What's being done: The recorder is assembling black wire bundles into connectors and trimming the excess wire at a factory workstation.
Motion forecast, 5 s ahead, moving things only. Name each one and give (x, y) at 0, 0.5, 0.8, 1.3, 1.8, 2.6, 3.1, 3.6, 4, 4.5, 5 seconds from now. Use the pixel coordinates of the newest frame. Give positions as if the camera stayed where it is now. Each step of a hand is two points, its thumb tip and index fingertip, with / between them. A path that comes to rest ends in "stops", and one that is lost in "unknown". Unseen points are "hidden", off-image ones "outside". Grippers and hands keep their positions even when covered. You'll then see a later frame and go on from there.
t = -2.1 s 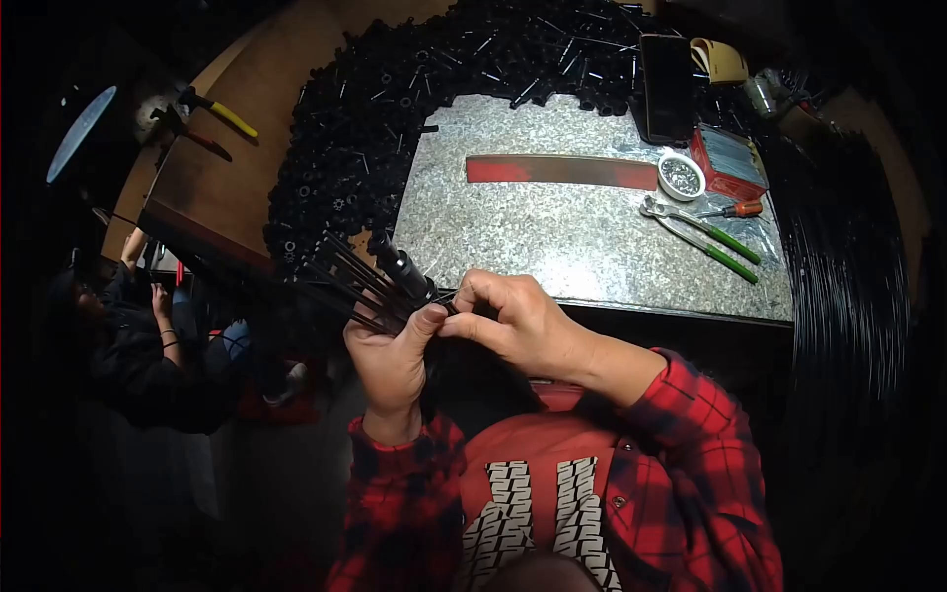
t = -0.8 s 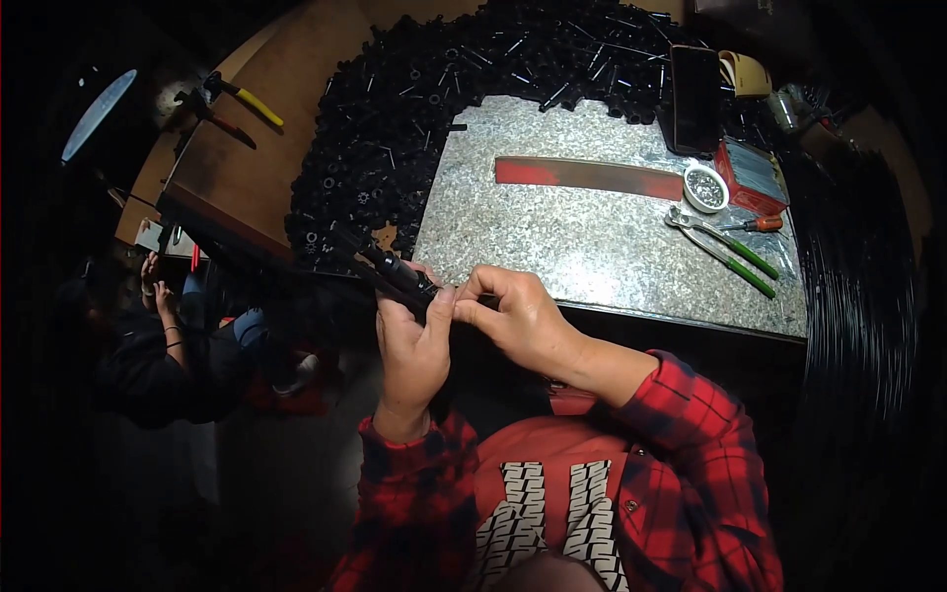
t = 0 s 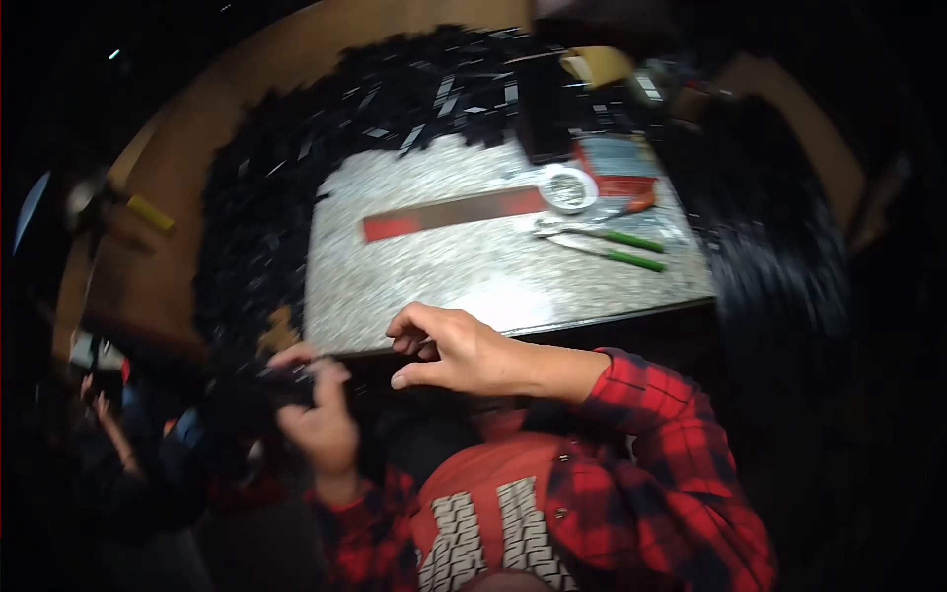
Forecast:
black wire bundle: (303, 382) (339, 383) (335, 387) (343, 393) (347, 386) (365, 399) (360, 393) (351, 385) (363, 390) (370, 385) (352, 386)
green-handled pincers: (595, 243) (597, 241) (595, 238) (486, 318) (450, 338) (480, 420) (481, 417) (467, 404) (486, 409) (483, 388) (473, 384)
left hand: (330, 365)/(308, 349) (344, 362)/(347, 366) (371, 367)/(362, 370) (399, 382)/(372, 377) (417, 395)/(361, 353) (423, 441)/(415, 386) (425, 438)/(412, 384) (424, 421)/(406, 376) (437, 427)/(417, 382) (428, 434)/(413, 352) (416, 422)/(391, 349)
right hand: (401, 380)/(397, 336) (598, 278)/(615, 260) (608, 256)/(620, 247) (531, 332)/(543, 307) (493, 330)/(487, 302) (529, 474)/(515, 448) (515, 443)/(509, 421) (511, 427)/(506, 394) (519, 436)/(527, 429) (522, 412)/(505, 387) (515, 402)/(521, 375)

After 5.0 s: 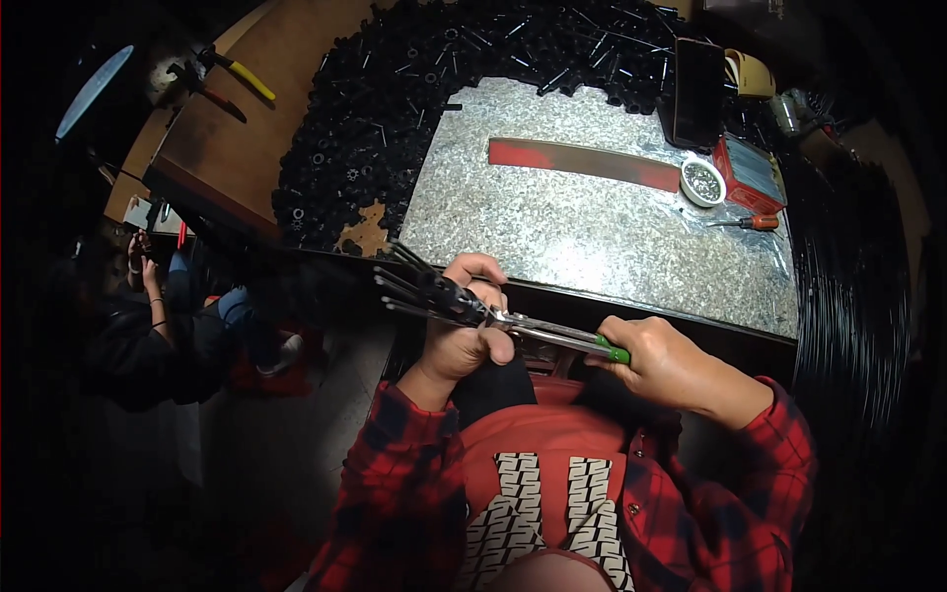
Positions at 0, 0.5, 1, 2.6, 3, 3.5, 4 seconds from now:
black wire bundle: (447, 300) (469, 314) (459, 311) (420, 298) (452, 343) (477, 331) (475, 302)
green-handled pincers: (565, 337) (598, 340) (581, 344) (552, 327) (584, 375) (604, 356) (600, 336)
left hand: (510, 359)/(497, 275) (539, 385)/(505, 302) (477, 357)/(491, 301) (503, 317)/(464, 300) (497, 401)/(515, 320) (536, 381)/(541, 315) (519, 366)/(535, 290)
right hand: (598, 369)/(613, 344) (653, 334)/(664, 321) (613, 371)/(633, 338) (593, 366)/(604, 341) (620, 418)/(627, 379) (640, 395)/(654, 354) (638, 384)/(652, 350)

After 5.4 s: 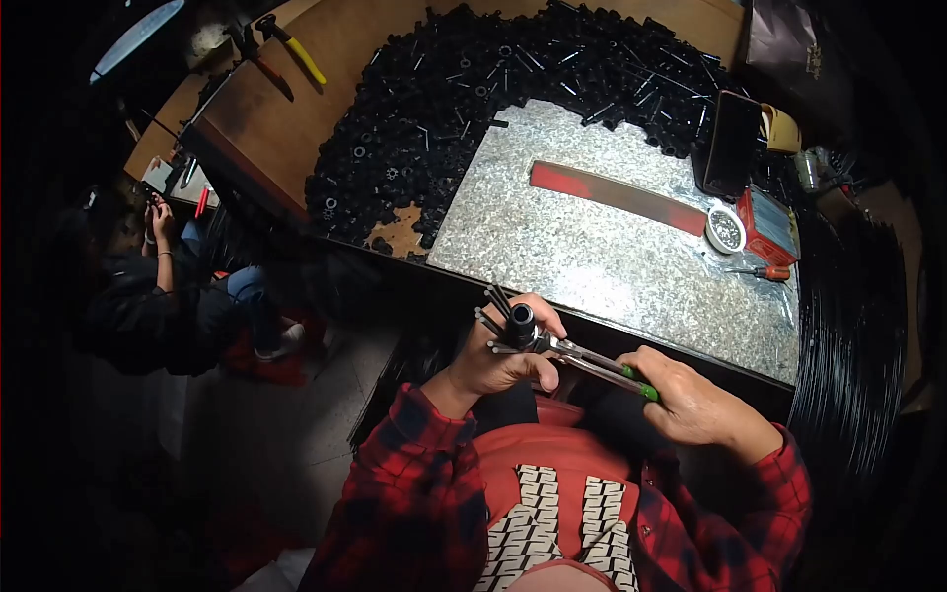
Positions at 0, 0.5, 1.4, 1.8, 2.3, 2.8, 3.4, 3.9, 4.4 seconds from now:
black wire bundle: (513, 327) (491, 317) (444, 310) (477, 320) (488, 323) (491, 327) (530, 350) (533, 365) (539, 362)
green-handled pincers: (602, 367) (583, 354) (723, 210) (706, 206) (708, 207) (718, 199) (598, 342) (572, 372) (598, 351)
left hand: (548, 396)/(553, 330) (537, 367)/(531, 318) (502, 329)/(482, 295) (524, 348)/(507, 291) (536, 353)/(517, 298) (538, 356)/(521, 303) (573, 376)/(551, 313) (577, 382)/(564, 345) (579, 387)/(567, 341)
right hand: (652, 403)/(624, 364) (606, 383)/(616, 366) (746, 237)/(744, 228) (732, 227)/(734, 221) (730, 226)/(736, 221) (730, 223)/(730, 221) (559, 361)/(560, 352) stops

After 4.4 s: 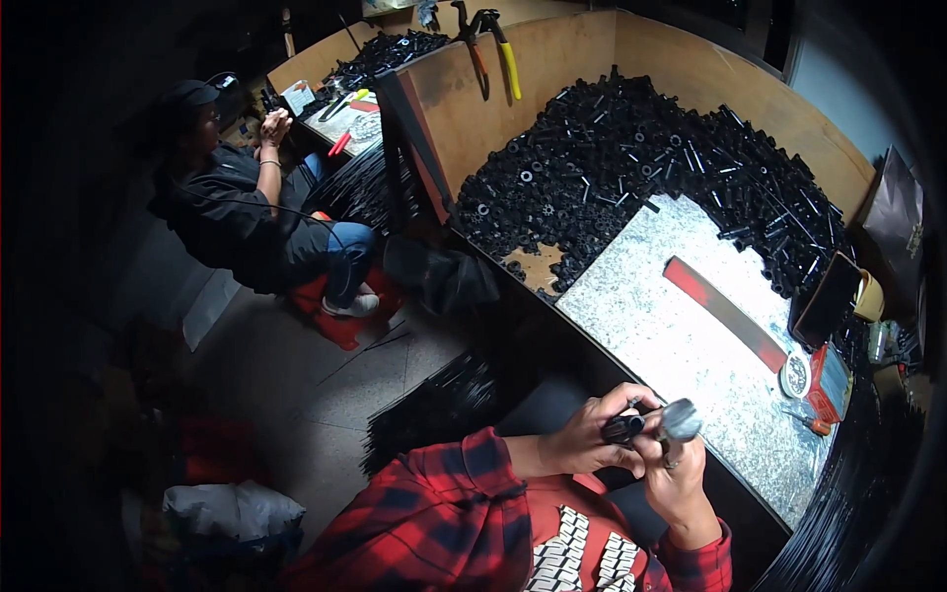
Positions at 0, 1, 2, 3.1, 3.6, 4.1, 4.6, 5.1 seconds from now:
black wire bundle: (621, 429) (610, 424) (563, 386) (579, 391) (575, 403) (535, 330) (665, 450) (658, 422)
green-handled pincers: (675, 438) (677, 437) (643, 445) (663, 446) (667, 456) (720, 397) (790, 433) (790, 433)
left hand: (647, 462)/(649, 421) (630, 459)/(638, 401) (588, 453)/(620, 392) (619, 454)/(622, 397) (624, 440)/(613, 423) (478, 300)/(567, 306) (547, 323)/(618, 353) (698, 402)/(703, 323)
right hand: (636, 440)/(645, 433) (625, 442)/(633, 431) (672, 471)/(668, 422) (674, 475)/(680, 419) (673, 491)/(671, 439) (701, 440)/(735, 393) (704, 515)/(721, 460) (621, 451)/(641, 457)

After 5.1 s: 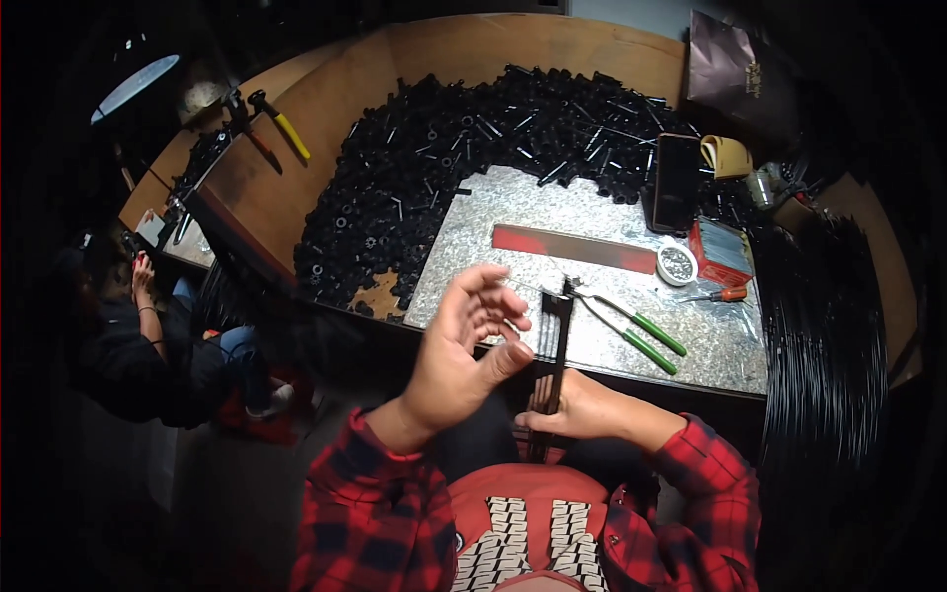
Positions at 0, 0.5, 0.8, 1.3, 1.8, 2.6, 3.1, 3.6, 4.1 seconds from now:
black wire bundle: (547, 377) (546, 369) (552, 342) (556, 317) (559, 312) (552, 333) (552, 340) (544, 333) (538, 335)
black plastic connector: hidden hidden hidden hidden hidden (494, 243) (526, 258) (522, 261) (534, 274)
left hand: (530, 349)/(511, 275) (547, 326)/(545, 312) (550, 304)/(542, 294) (439, 216)/(439, 202) (370, 245)/(371, 243) (490, 255)/(499, 226) (515, 277)/(533, 240) (520, 290)/(529, 248) (511, 288)/(526, 267)
right hand: (524, 419)/(552, 415) (550, 375)/(561, 358) (547, 338)/(573, 338) (550, 301)/(549, 306) (557, 295)/(557, 293) (548, 304)/(556, 311) (545, 307)/(541, 299) (533, 305)/(547, 312) (534, 314)/(517, 312)

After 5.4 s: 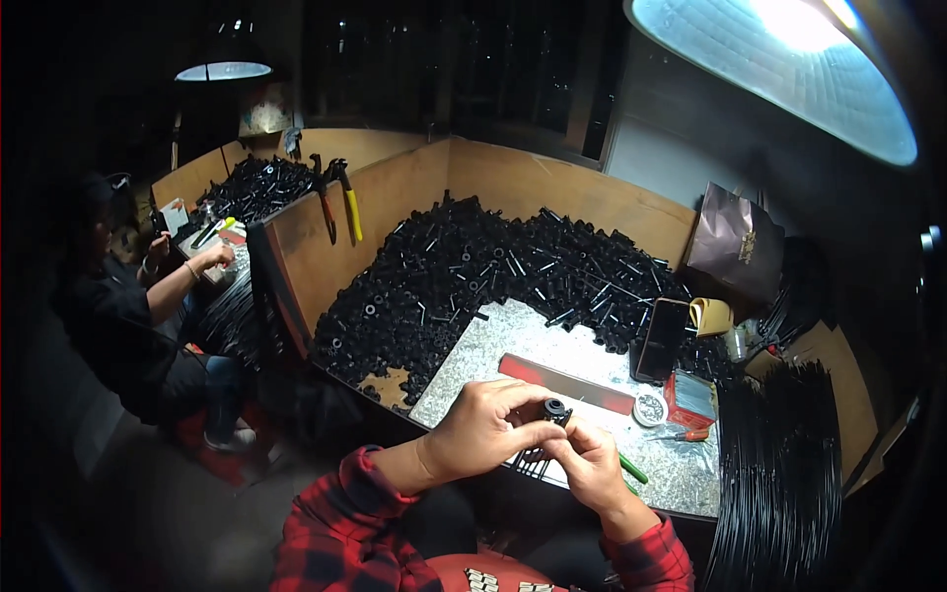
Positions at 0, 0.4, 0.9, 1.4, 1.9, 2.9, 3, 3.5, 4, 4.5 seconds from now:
black wire bundle: (534, 457) (528, 444) (503, 452) (469, 447) (480, 451) (475, 474) (477, 473) (476, 485) (482, 487) (494, 497)
green-handled pincers: (626, 465) (626, 465) (626, 465) (626, 465) (598, 444) (563, 455) (556, 462) (540, 497) (535, 502) (544, 510)
black plastic connector: (555, 410) (541, 437) (506, 438) (470, 436) (482, 440) (475, 465) (475, 465) (473, 479) (477, 481) (490, 491)
left hand: (551, 424)/(553, 397) (543, 457)/(553, 428) (532, 455)/(527, 433) (488, 433)/(479, 426) (505, 445)/(496, 442) (520, 486)/(488, 443) (522, 483)/(490, 443) (502, 509)/(496, 477) (499, 511)/(499, 487) (519, 530)/(516, 493)
right hand: (544, 442)/(541, 443) (526, 464)/(539, 464) (509, 458)/(521, 455) (506, 481)/(520, 467) (604, 473)/(619, 464) (595, 459)/(601, 442) (593, 463)/(594, 445) (563, 530)/(578, 517) (563, 531)/(567, 518) (576, 543)/(561, 506)

